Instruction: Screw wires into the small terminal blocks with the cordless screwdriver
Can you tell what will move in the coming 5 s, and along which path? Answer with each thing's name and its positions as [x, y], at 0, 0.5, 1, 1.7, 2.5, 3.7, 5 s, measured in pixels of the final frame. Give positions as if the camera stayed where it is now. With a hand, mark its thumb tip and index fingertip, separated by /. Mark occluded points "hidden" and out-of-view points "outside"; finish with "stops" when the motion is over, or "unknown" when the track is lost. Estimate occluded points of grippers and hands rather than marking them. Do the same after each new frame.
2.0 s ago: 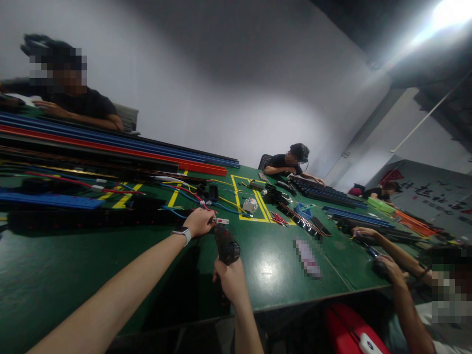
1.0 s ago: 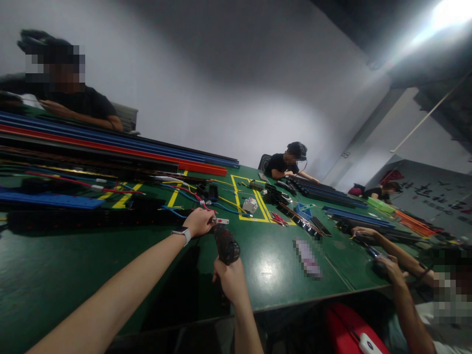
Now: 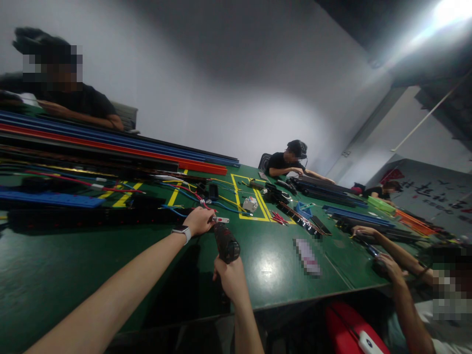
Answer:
black cordless screwdriver: [227, 246] [227, 246] [227, 246] [227, 245] [246, 242] [259, 237] [259, 237]
small grey terminal block: [221, 220] [220, 220] [220, 220] [220, 220] [220, 219] [220, 217] [218, 211]
right hand: [219, 262]/[216, 272] [219, 262]/[217, 271] [219, 262]/[216, 271] [219, 262]/[216, 270] [250, 252]/[255, 247] [277, 224]/[274, 216] [234, 216]/[231, 215]

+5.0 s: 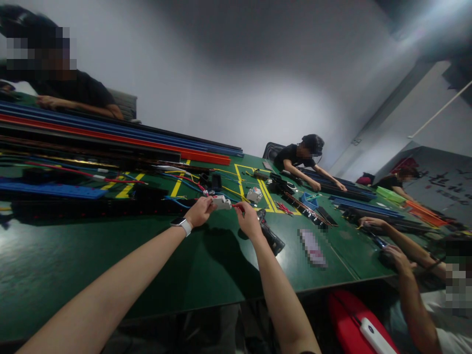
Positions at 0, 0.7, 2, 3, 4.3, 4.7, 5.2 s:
black cordless screwdriver: [270, 235] [270, 235] [254, 229] [253, 238] [237, 245] [239, 245] [241, 245]
small grey terminal block: [221, 203] [223, 208] [222, 210] stops
short red wire: [235, 205] [232, 210] [236, 216] stops
left hand: [216, 206]/[216, 204] [218, 211]/[219, 209] stops
right hand: [238, 208]/[235, 207] [237, 215]/[233, 214] [256, 236]/[264, 227] [249, 242]/[249, 233] [238, 255]/[237, 248] stops

